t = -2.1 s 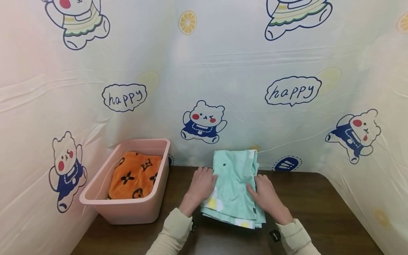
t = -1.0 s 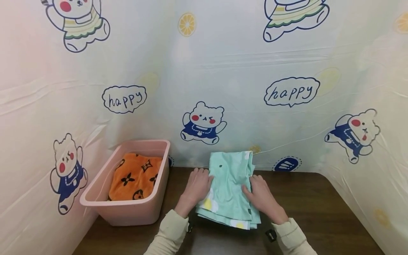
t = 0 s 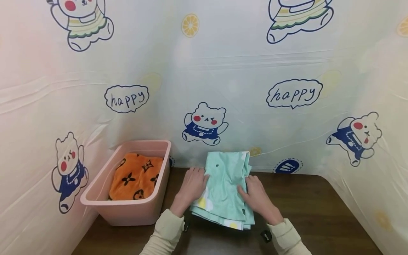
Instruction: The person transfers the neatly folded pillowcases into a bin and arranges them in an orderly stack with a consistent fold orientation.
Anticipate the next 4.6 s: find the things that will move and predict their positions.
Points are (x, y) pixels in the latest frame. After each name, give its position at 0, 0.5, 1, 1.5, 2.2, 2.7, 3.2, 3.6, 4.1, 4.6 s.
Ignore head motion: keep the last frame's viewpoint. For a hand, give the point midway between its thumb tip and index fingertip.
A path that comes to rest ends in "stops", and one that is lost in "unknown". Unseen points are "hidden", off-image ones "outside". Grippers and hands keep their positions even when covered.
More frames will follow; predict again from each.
folded mint green pillowcase: (224, 189) (222, 188) (220, 188) (216, 184) (209, 180) (206, 176) (202, 173) (198, 170) (194, 169) (192, 169)
left hand: (201, 175) (199, 174) (197, 173) (192, 170) (184, 166) (180, 162) (176, 159) (172, 156) (167, 153) (165, 151)
right hand: (234, 186) (232, 185) (230, 184) (227, 180) (221, 177) (218, 174) (215, 172) (210, 168) (205, 166) (203, 165)

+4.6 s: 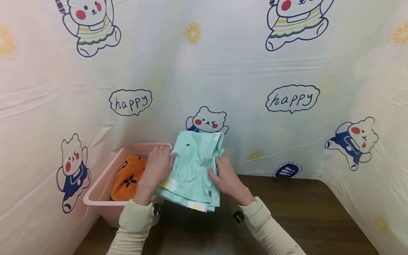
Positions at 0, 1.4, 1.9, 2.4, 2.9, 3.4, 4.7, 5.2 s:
folded mint green pillowcase: (193, 170) (181, 167) (175, 166) (171, 165) (167, 163) (164, 162) (159, 159) (155, 160)
left hand: (167, 153) (155, 149) (149, 148) (144, 148) (138, 148) (137, 147) (128, 148) (125, 150)
right hand: (204, 167) (195, 164) (189, 162) (185, 159) (180, 157) (178, 158) (173, 157) (170, 156)

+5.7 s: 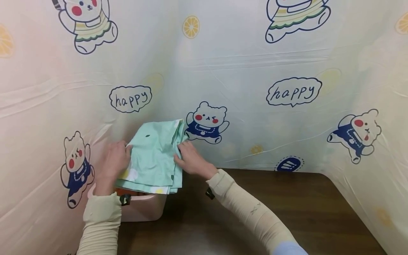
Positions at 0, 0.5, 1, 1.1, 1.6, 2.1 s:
folded mint green pillowcase: (153, 157) (148, 157) (143, 157) (142, 158) (139, 158) hidden
left hand: (122, 148) (117, 148) (112, 150) (110, 150) (107, 151) unknown
right hand: (170, 153) (165, 154) (161, 155) (160, 155) (156, 154) unknown

